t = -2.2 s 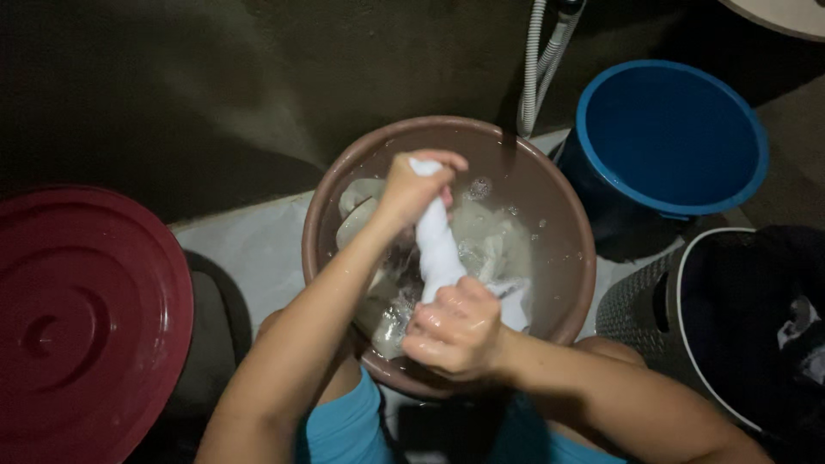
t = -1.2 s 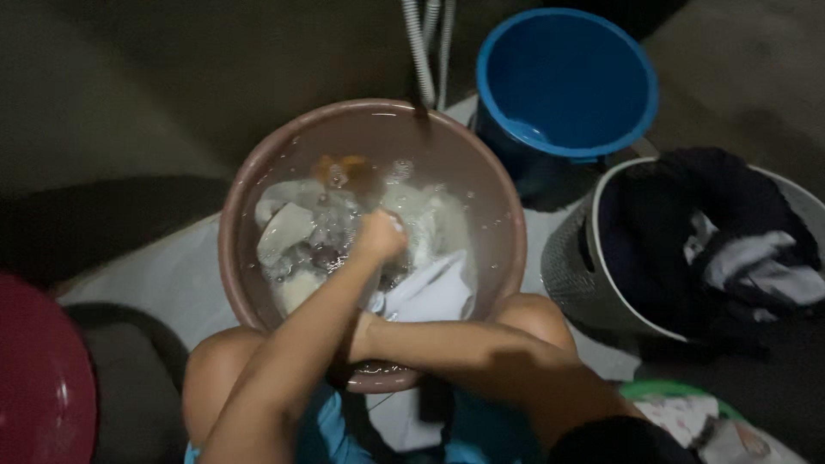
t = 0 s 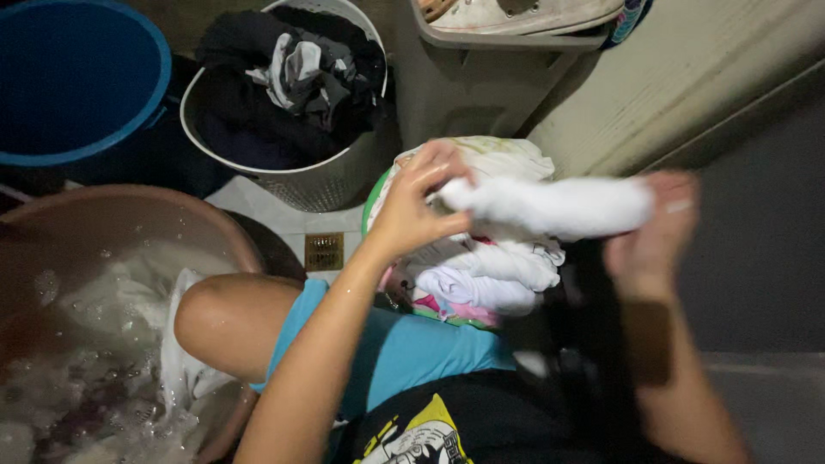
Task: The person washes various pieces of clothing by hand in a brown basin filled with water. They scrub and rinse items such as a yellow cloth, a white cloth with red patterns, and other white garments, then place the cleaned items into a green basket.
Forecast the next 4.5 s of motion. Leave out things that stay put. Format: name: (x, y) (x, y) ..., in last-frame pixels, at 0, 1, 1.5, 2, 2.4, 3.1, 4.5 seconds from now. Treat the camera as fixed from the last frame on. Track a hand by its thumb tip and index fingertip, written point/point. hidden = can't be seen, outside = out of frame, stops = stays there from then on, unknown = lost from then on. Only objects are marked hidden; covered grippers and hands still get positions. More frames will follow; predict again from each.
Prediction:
small white cloth: (548, 206) (415, 240) (415, 240) hidden hidden hidden hidden
gray striped garment: (84, 406) (84, 406) (84, 406) (84, 406) (118, 437) outside (131, 422)
white garment with black label: (184, 361) (184, 361) (154, 325) outside stops
left hand: (462, 217)/(466, 186) (75, 364)/(46, 346) (119, 453)/(78, 459) (137, 447)/(99, 461) (154, 455)/(127, 447) outside (144, 429)/(84, 463)
right hand: (657, 183)/(659, 188) (160, 343)/(149, 331) (191, 338)/(169, 344) (62, 368)/(54, 356) (139, 416)/(123, 409) outside (109, 408)/(64, 408)

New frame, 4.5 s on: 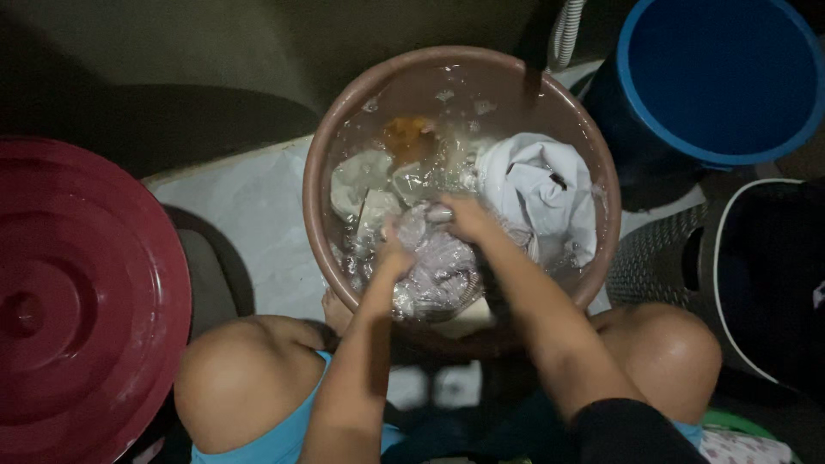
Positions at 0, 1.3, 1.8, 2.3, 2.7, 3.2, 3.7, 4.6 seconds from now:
gray striped garment: (436, 254) (450, 219) (514, 188) (497, 256) (456, 271) (538, 175) (484, 252) (473, 199)
left hand: (421, 256)/(390, 220) (431, 265)/(431, 242) (457, 102)/(434, 118) (522, 164)/(481, 129) (460, 261)/(445, 203) (444, 195)/(427, 139) (440, 240)/(479, 208) (401, 183)/(436, 163)
right hand: (437, 228)/(434, 200) (458, 265)/(467, 250) (540, 114)/(553, 105) (479, 204)/(481, 172) (454, 237)/(462, 232) (575, 107)/(589, 100) (487, 187)/(455, 174) (516, 145)/(493, 142)

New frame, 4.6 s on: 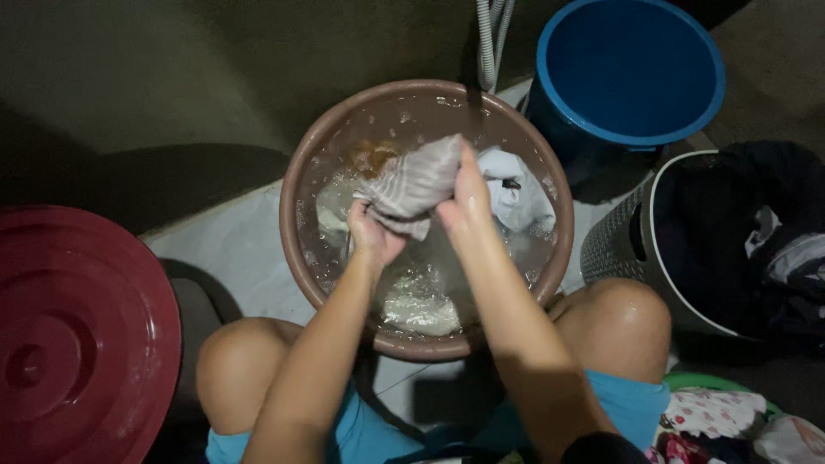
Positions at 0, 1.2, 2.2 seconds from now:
gray striped garment: (412, 184) (420, 197) (447, 225)
left hand: (365, 189)/(395, 168) (389, 162)/(394, 158) (444, 205)/(433, 168)
right hand: (462, 141)/(442, 142) (472, 173)/(450, 175) (463, 196)/(441, 193)

